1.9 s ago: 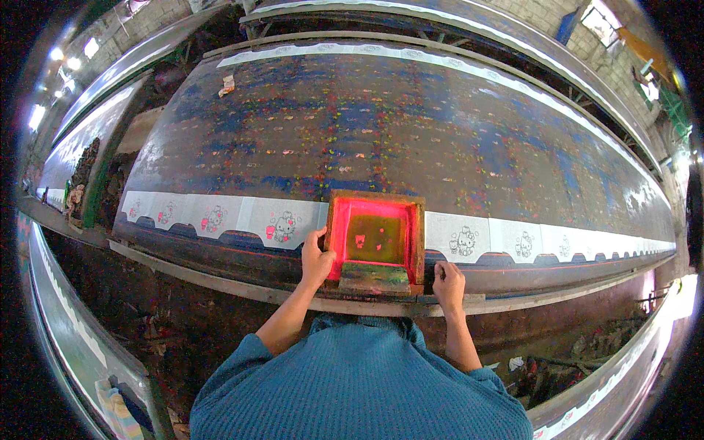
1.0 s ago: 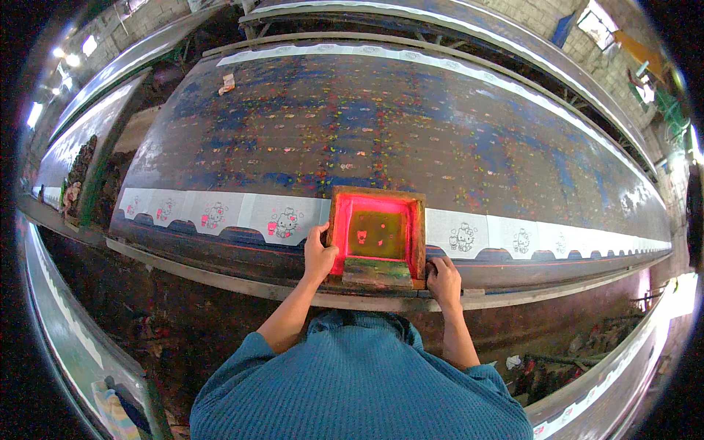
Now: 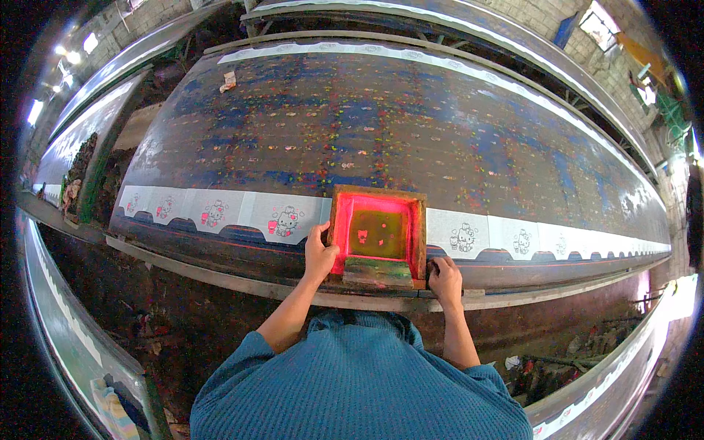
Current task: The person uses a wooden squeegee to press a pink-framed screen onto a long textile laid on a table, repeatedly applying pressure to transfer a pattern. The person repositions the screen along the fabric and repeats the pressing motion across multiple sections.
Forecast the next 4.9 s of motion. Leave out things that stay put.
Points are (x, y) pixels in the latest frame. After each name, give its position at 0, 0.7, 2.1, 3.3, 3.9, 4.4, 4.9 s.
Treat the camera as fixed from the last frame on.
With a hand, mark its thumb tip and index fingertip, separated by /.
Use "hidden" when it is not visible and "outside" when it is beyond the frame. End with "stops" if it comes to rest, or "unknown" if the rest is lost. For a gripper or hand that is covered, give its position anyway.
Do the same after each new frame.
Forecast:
wooden printing screen with pink ink: (377, 236) (377, 237) (377, 237) (378, 237) (379, 237) (378, 239) (434, 237)
green-stained wooden squeegee: (377, 272) (377, 272) (377, 272) (377, 272) (377, 272) (377, 272) (441, 274)
left hand: (334, 248)/(327, 224) (334, 248)/(327, 224) (334, 249)/(327, 224) (335, 247)/(328, 225) (337, 248)/(329, 226) (336, 249)/(329, 228) (390, 248)/(384, 227)
right hand: (434, 268)/(434, 260) (434, 270)/(435, 260) (434, 269)/(434, 260) (434, 268)/(435, 259) (437, 268)/(437, 262) (429, 260)/(429, 263) (472, 266)/(477, 258)

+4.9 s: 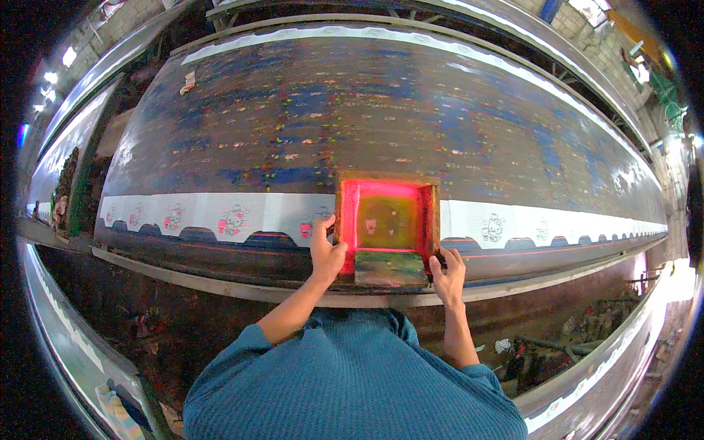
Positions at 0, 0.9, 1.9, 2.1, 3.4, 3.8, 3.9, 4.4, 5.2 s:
wooden printing screen with pink ink: (387, 227) (414, 234) (416, 235) (414, 234) (474, 235) (479, 235) (480, 236) (480, 236) (527, 233)
green-stained wooden squeegee: (389, 268) (423, 271) (419, 266) (418, 267) (489, 265) (488, 260) (487, 234) (490, 262) (527, 263)
left hand: (340, 240)/(332, 219) (370, 247)/(362, 226) (373, 249)/(364, 228) (371, 249)/(363, 227) (441, 249)/(432, 228) (445, 250)/(437, 228) (448, 250)/(439, 229) (448, 250)/(439, 231) (498, 244)/(493, 228)
right hand: (432, 257)/(439, 248) (430, 293)/(432, 271) (430, 279)/(427, 263) (447, 264)/(455, 248) (502, 278)/(505, 259) (503, 260)/(497, 253) (503, 239)/(497, 233) (501, 270)/(497, 258) (552, 250)/(552, 245)

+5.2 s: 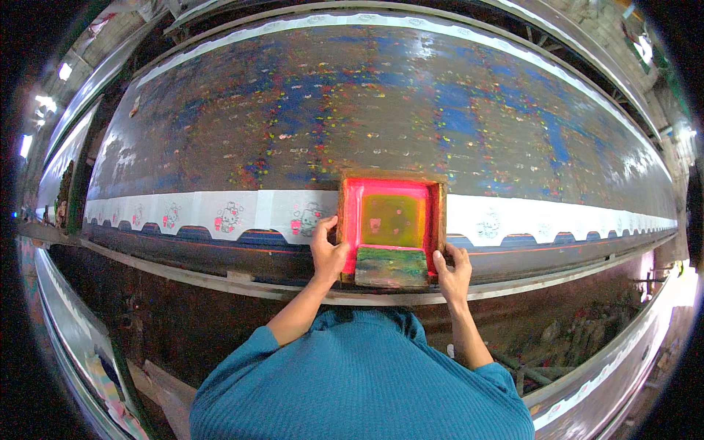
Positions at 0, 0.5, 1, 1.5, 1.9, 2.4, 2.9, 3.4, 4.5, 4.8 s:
wooden printing screen with pink ink: (392, 228) (403, 229) (406, 229) (408, 230) (408, 231) (410, 231) (481, 229) stops
green-stained wooden squeegee: (392, 267) (401, 268) (409, 268) (410, 225) (409, 253) (411, 270) (480, 265) (475, 267) (485, 208) (485, 253)
left hand: (344, 239)/(334, 219) (356, 241)/(346, 222) (360, 241)/(351, 222) (363, 243)/(353, 224) (363, 244)/(354, 225) (362, 242)/(354, 221) (438, 241)/(429, 222) stops
right hand: (434, 253)/(445, 245) (447, 254)/(454, 245) (425, 288)/(421, 267) (429, 232)/(423, 224) (425, 267)/(418, 251) (457, 252)/(463, 247) (516, 246)/(516, 244) (516, 251)/(516, 246) (500, 216)/(497, 207) (500, 262)/(496, 249)

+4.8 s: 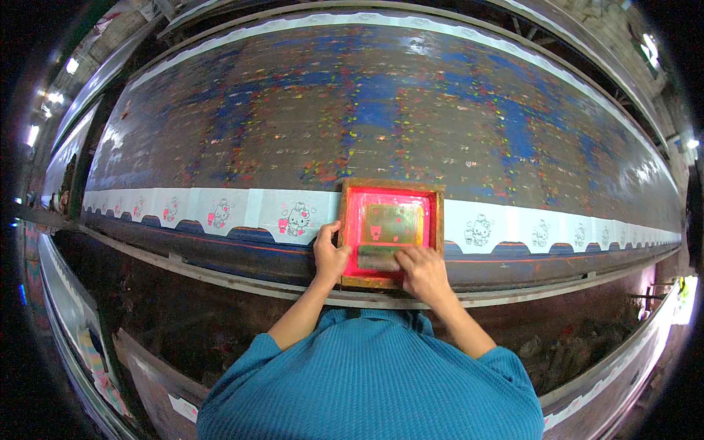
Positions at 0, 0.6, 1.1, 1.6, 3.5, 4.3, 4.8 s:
wooden printing screen with pink ink: (392, 233) (394, 234) (470, 237) (472, 237) (476, 240) (531, 238) (527, 239)
green-stained wooden squeegee: (388, 258) (395, 273) (469, 273) (470, 272) (477, 275) (531, 268) (541, 267)
left hand: (345, 244)/(337, 226) (348, 243)/(341, 221) (426, 246)/(418, 226) (427, 247)/(419, 226) (437, 250)/(432, 230) (500, 248)/(497, 228) (499, 247)/(495, 230)
right hand: (407, 270)/(401, 255) (441, 257)/(447, 252) (504, 258)/(508, 251) (508, 259)/(513, 249) (517, 261)/(514, 257) (558, 257)/(556, 252) (546, 278)/(547, 268)

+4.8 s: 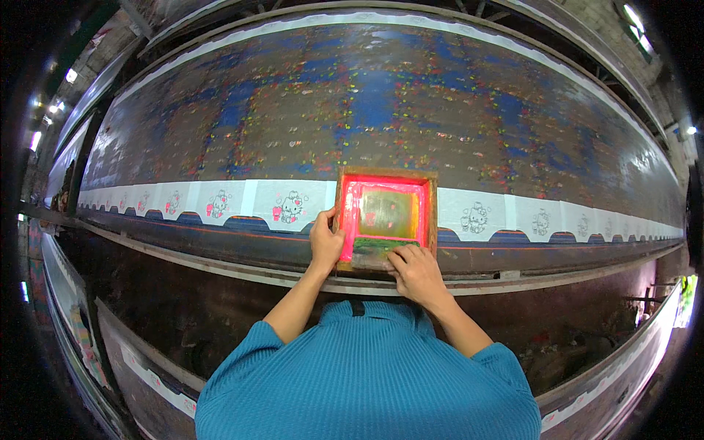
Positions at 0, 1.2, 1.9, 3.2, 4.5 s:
wooden printing screen with pink ink: (386, 221) (390, 221) (457, 219) (467, 226) (473, 226)
green-stained wooden squeegee: (385, 255) (385, 256) (458, 257) (474, 253) (474, 259)
left hand: (339, 228)/(333, 210) (347, 229)/(338, 211) (413, 230)/(405, 206) (427, 236)/(421, 216) (431, 234)/(426, 212)
right hand: (396, 271)/(393, 256) (397, 265)/(393, 251) (493, 244)/(498, 235) (486, 264)/(483, 252) (504, 251)/(510, 239)

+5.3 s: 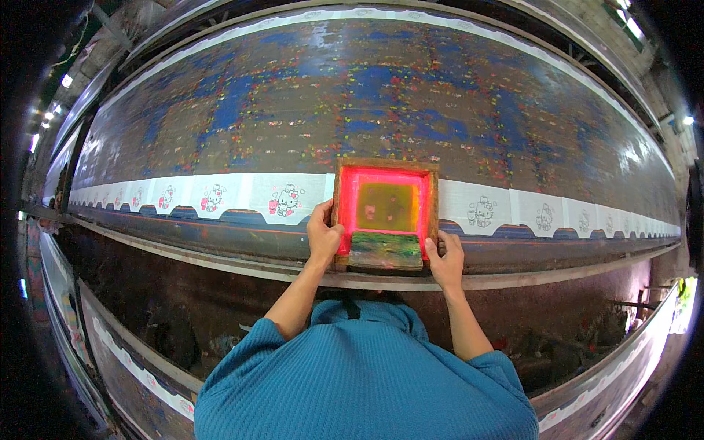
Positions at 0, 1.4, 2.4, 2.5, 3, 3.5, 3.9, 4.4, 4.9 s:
wooden printing screen with pink ink: (386, 214) (391, 214) (411, 213) (433, 214) (475, 220) stops
green-stained wooden squeegee: (385, 251) (387, 195) (410, 256) (432, 255) (473, 257) (480, 257) (481, 253) (479, 188) (482, 256)
left hand: (339, 224)/(334, 201) (345, 225)/(340, 203) (365, 224)/(360, 197) (387, 224)/(382, 197) (433, 229)/(428, 207) stops
right hand: (427, 241)/(437, 233) (405, 203)/(398, 192) (452, 242)/(459, 236) (473, 242)/(478, 236) (509, 245)/(511, 238) (494, 275)/(501, 251) (497, 261)/(493, 250) (495, 195)/(491, 189) (493, 268)/(497, 249)

